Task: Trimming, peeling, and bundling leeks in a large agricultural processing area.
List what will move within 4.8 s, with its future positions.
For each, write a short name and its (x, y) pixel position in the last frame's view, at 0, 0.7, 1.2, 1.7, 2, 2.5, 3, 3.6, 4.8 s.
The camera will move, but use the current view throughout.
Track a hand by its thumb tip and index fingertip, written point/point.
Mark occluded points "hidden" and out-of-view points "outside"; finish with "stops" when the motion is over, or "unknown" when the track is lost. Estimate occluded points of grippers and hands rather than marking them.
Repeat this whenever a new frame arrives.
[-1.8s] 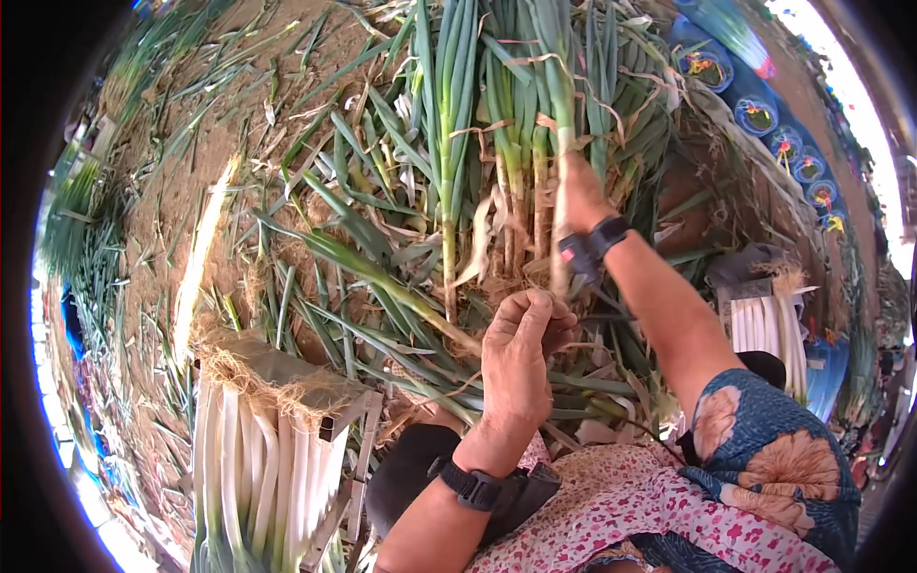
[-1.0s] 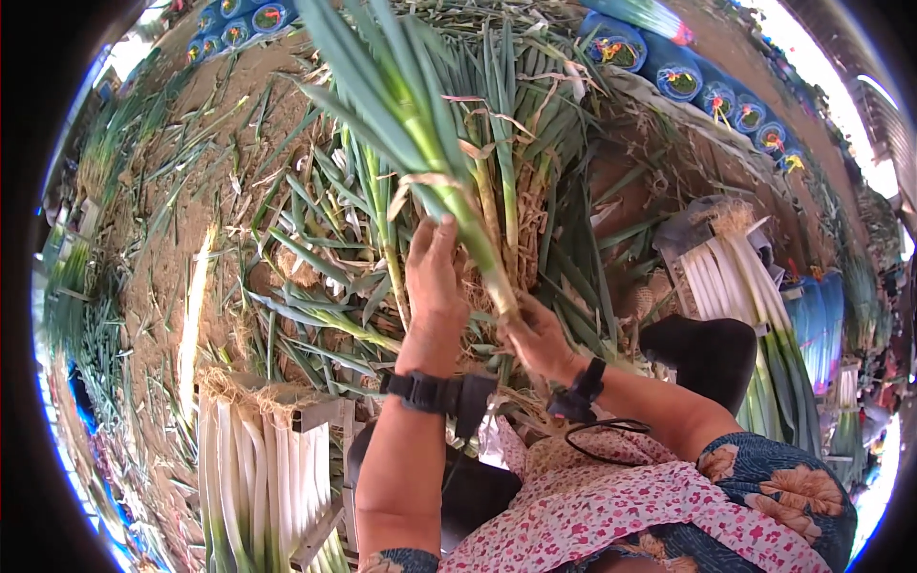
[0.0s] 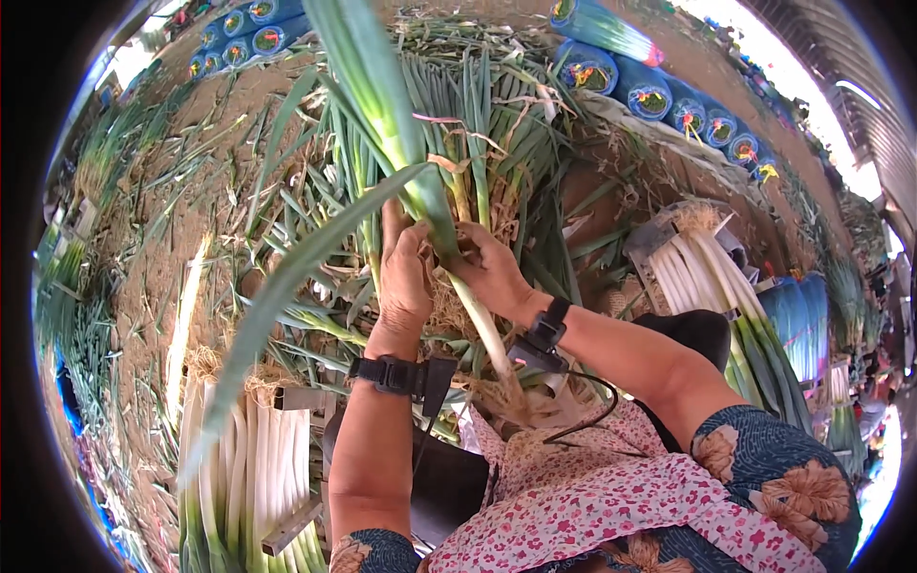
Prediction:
long slender leek: (430, 208) (389, 228) (365, 225) (380, 232) (410, 226) (364, 220) (340, 217) (366, 231) (328, 248)
left hand: (420, 227)/(397, 194) (406, 225)/(387, 219) (357, 203)/(372, 198) (368, 205)/(390, 199) (392, 208)/(413, 201) (356, 192)/(362, 194) (312, 193)/(334, 197) (330, 200)/(363, 195) (300, 203)/(304, 212)
right hand: (445, 268)/(447, 234) (468, 317)/(466, 306) (482, 282)/(478, 280) (413, 291)/(408, 280) (418, 280)/(406, 249) (551, 358)/(555, 351) (442, 320)/(431, 298) (484, 269)/(462, 273) (492, 341)/(494, 349)

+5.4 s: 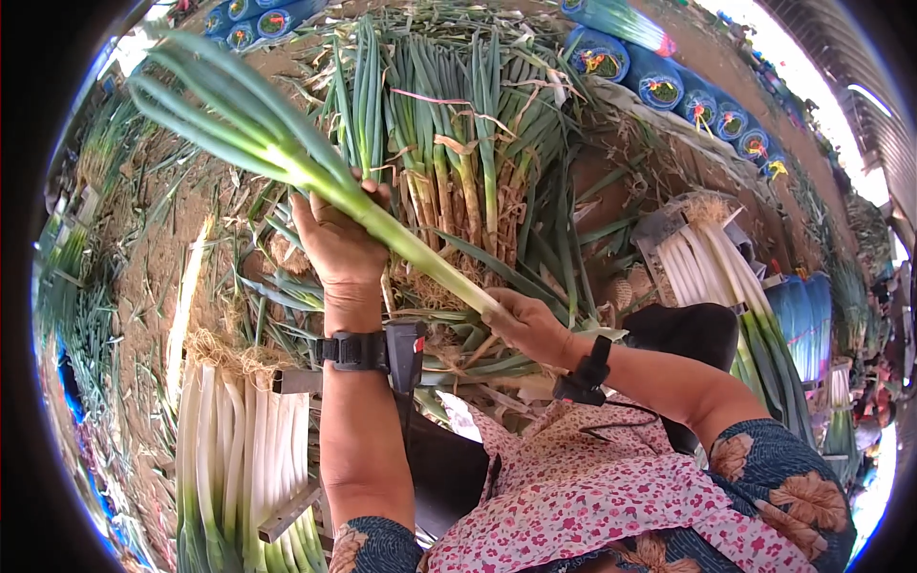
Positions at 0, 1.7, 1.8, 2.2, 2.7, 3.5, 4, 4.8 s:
long slender leek: (355, 205) (381, 187) (387, 193) (388, 204) (319, 226) (362, 214) (348, 222) (341, 212)
left hand: (306, 190)/(338, 166) (350, 179)/(371, 170) (356, 178)/(379, 171) (371, 176)/(390, 179) (311, 178)/(297, 185) (347, 183)/(336, 183) (354, 186)/(338, 185) (314, 188)/(323, 184)
right hand: (486, 317)/(483, 305) (443, 260)/(456, 240) (436, 257)/(449, 236) (442, 251)/(452, 251) (581, 368)/(578, 348) (459, 322)/(463, 311) (530, 363)/(537, 364) (485, 338)/(495, 325)

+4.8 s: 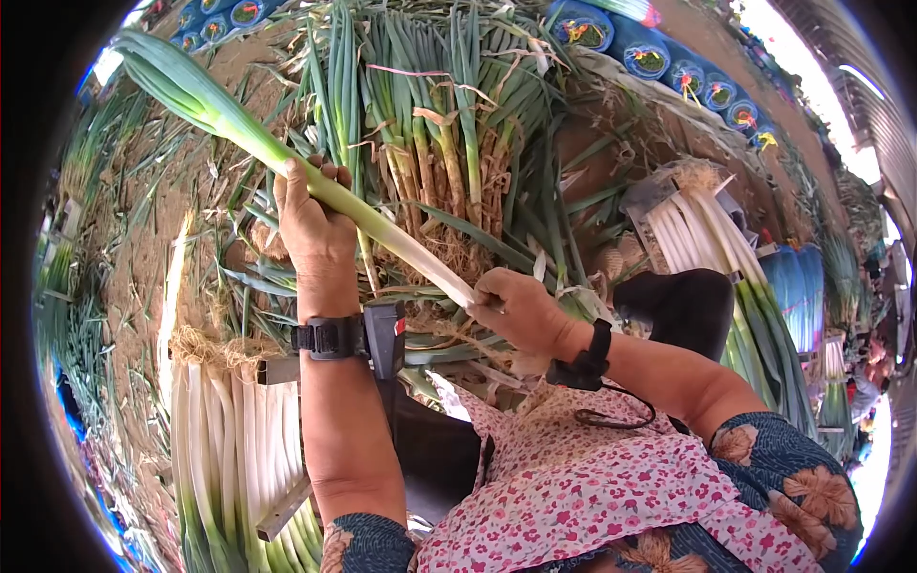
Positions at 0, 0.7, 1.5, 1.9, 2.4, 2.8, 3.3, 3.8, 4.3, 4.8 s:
long slender leek: (318, 186) (309, 193) (256, 240) (212, 239) (283, 178) (326, 156) (344, 159) (287, 176) (143, 250) (136, 276)
left hand: (290, 163)/(300, 159) (289, 170)/(297, 170) (240, 213)/(251, 217) (204, 211)/(211, 218) (292, 156)/(256, 149) (331, 131)/(290, 124) (348, 132)/(303, 127) (257, 130)/(262, 139) (102, 219)/(130, 211) (89, 244)/(106, 202)
right hand: (476, 312)/(485, 297) (468, 309)/(472, 297) (632, 396)/(630, 379) (565, 344)/(549, 296) (434, 288)/(434, 267) (464, 286)/(469, 270) (486, 287)/(476, 272) (550, 260)/(544, 268) (546, 350)/(541, 333) (423, 393)/(413, 386)

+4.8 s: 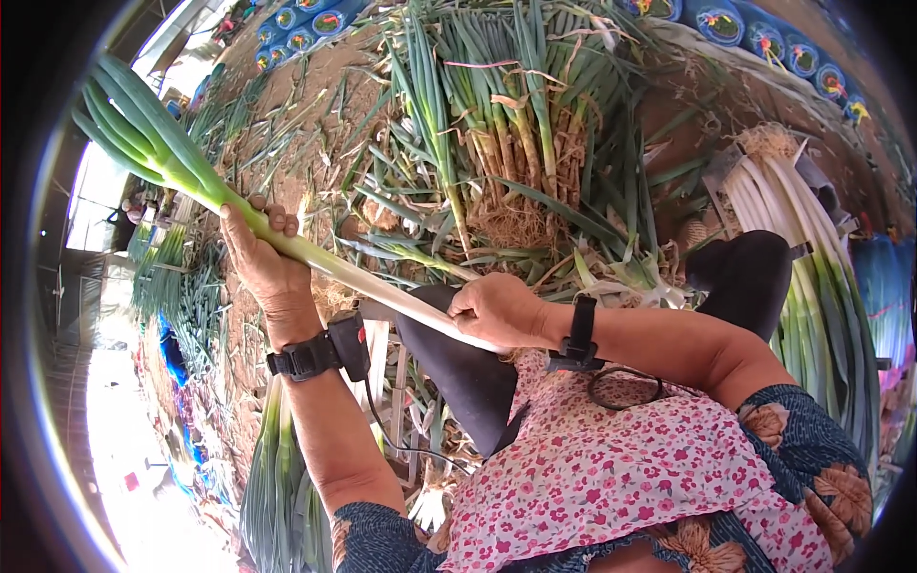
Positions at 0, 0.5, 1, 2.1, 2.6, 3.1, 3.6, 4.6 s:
long slender leek: (258, 225) (253, 230) (211, 249) (213, 242) (220, 234) (218, 238) (218, 231) (232, 185)
left hand: (227, 208)/(236, 187) (203, 223)/(225, 167) (175, 235)/(192, 222) (190, 219)/(172, 227) (209, 210)/(173, 232) (207, 213)/(175, 235) (208, 205)/(168, 228) (218, 170)/(194, 159)
right hand: (462, 321)/(458, 316) (486, 280)/(483, 290) (551, 316)/(546, 300) (449, 318)/(456, 309) (439, 299)/(443, 291) (539, 349)/(537, 340) (467, 297)/(472, 295) (567, 251)/(562, 226)

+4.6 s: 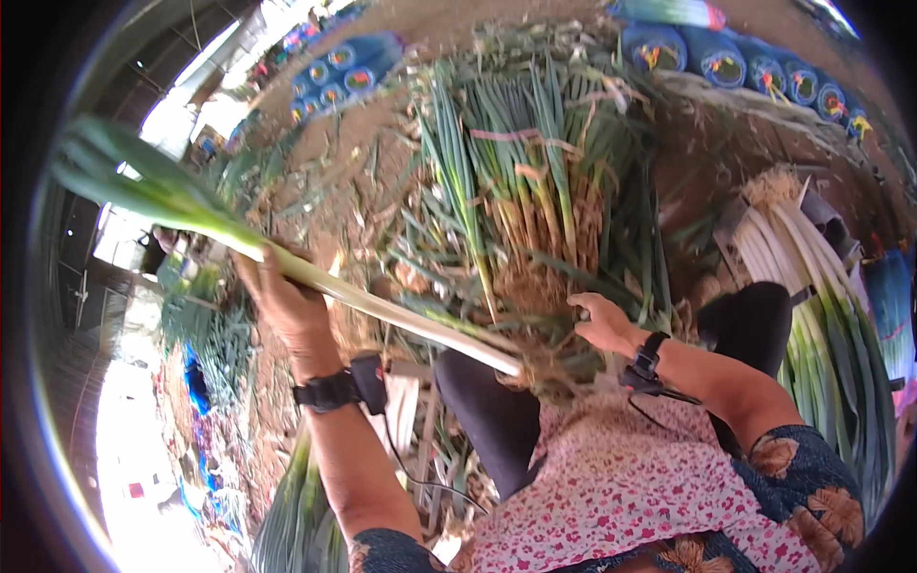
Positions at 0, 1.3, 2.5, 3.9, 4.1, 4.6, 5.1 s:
long slender leek: (279, 259) (874, 330) (849, 336) hidden hidden hidden hidden
thick leafy leek: (543, 192) (543, 192) (543, 192) (543, 192) (536, 193) (542, 240) (475, 238)
left hand: (267, 246)/(243, 230) (781, 217)/(785, 201) (791, 236)/(793, 224) (466, 255)/(471, 249) (471, 249)/(479, 244) (496, 246)/(499, 244) (453, 230)/(475, 217)
right hand: (578, 318)/(574, 295) (873, 350)/(878, 339) (856, 348)/(856, 353) (544, 242)/(558, 241) (535, 230)/(545, 239) (577, 293)/(581, 302) (534, 304)/(535, 278)

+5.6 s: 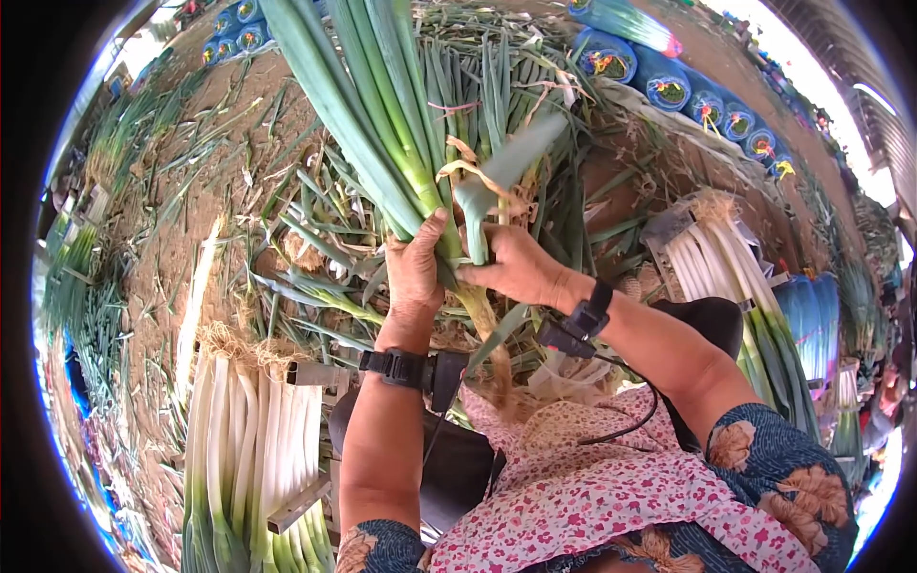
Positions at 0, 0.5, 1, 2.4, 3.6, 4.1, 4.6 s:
thick leafy leek: (436, 218) (416, 226) (442, 224) (466, 208) (377, 214) (422, 202) (434, 209)
left hand: (440, 214)/(434, 201) (434, 214)/(397, 198) (421, 203)/(443, 210) (449, 207)/(454, 199) (383, 180)/(378, 191) (392, 187)/(438, 179) (409, 186)/(441, 177)
right hand: (461, 274)/(462, 250) (500, 302)/(507, 266) (448, 259)/(446, 236) (487, 275)/(478, 263) (530, 355)/(527, 348) (456, 254)/(463, 231) (456, 249)/(461, 237)

